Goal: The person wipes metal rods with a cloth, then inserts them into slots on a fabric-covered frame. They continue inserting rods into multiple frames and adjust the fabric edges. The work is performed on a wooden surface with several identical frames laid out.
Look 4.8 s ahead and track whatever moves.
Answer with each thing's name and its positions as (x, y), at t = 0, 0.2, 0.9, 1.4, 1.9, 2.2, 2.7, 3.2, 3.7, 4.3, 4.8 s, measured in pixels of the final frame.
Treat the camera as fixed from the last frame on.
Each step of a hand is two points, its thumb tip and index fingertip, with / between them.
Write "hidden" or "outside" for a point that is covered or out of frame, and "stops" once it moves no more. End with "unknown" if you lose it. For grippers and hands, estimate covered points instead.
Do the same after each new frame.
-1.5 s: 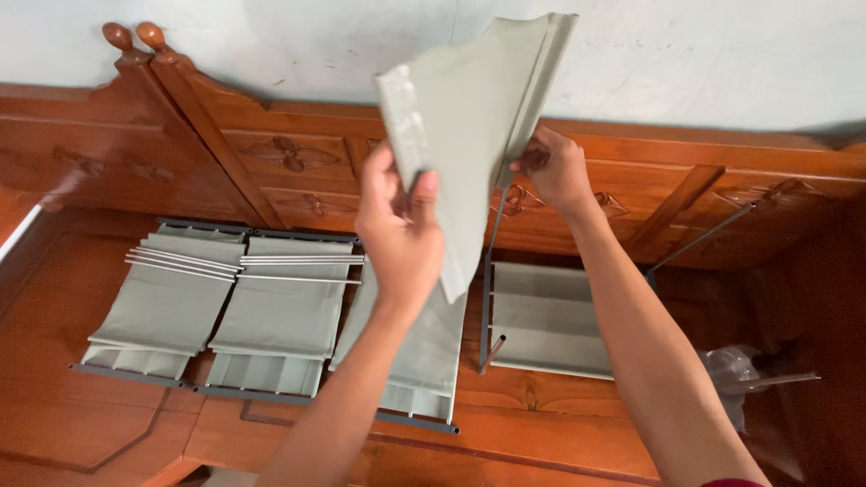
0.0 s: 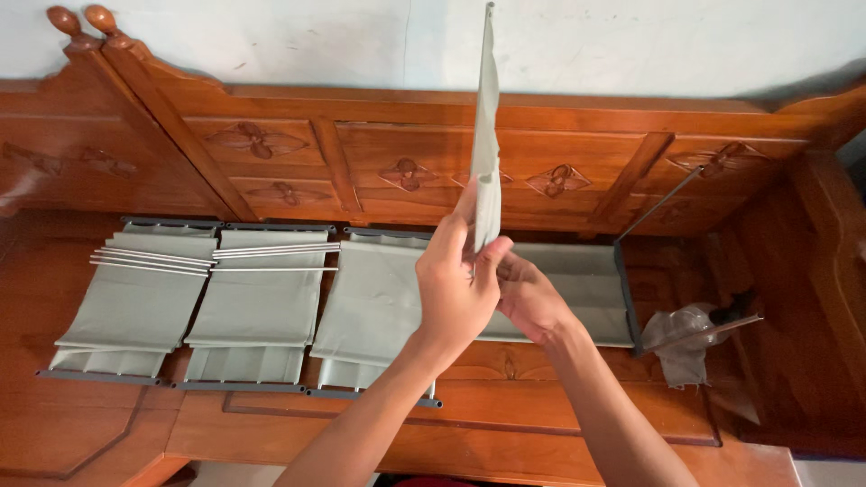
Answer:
gray-green fabric panel: (487, 149) (493, 145) (502, 156) (498, 159) (508, 172) (516, 192) (515, 189) (493, 199) (467, 232) stops
left hand: (502, 233)/(477, 183) (497, 265)/(481, 202) (489, 286)/(485, 274) (482, 302)/(480, 285) (464, 124)/(464, 87) (510, 99)/(515, 78) (478, 152)/(496, 148) (463, 189)/(477, 179) (461, 183)/(477, 165) (457, 198)/(469, 184) (471, 185)/(476, 162)
right hand: (486, 284)/(473, 251) (485, 284)/(473, 254) (481, 282)/(474, 255) (483, 293)/(478, 263) (499, 237)/(480, 231) (477, 231)/(473, 233) (476, 225)/(469, 229) (476, 240)/(464, 240) (472, 273)/(469, 269) (476, 287)/(470, 271) (471, 228)/(482, 219)

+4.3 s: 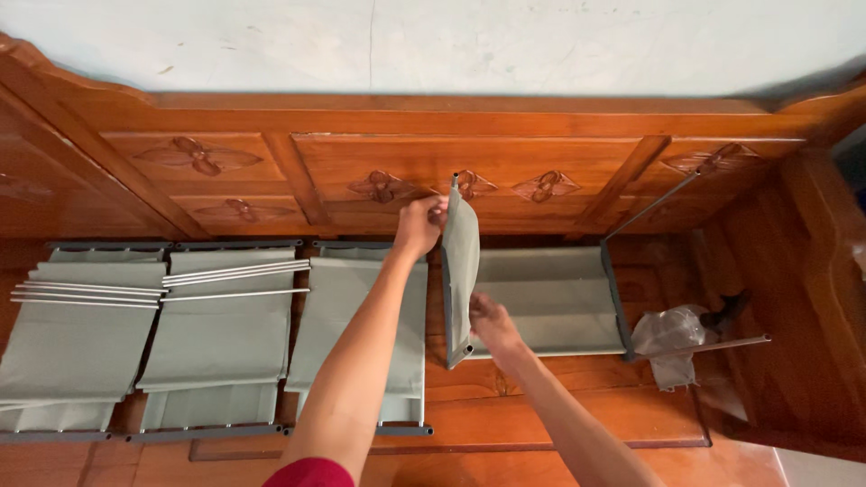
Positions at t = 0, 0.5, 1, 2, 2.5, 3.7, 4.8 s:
gray-green fabric panel: (341, 318) (341, 318) (341, 318) (372, 322) (353, 200) outside outside
left hand: (438, 217)/(450, 201) (454, 204)/(456, 178) (445, 200)/(458, 189) (383, 269)/(396, 255) (359, 135)/(368, 124) (672, 209)/(701, 186) (773, 163)/(796, 128)
right hand: (466, 314)/(457, 295) (459, 258)/(469, 243) (467, 251)/(465, 241) (497, 243)/(489, 253) (434, 256)/(436, 215) (727, 294)/(696, 255) (856, 315)/outside

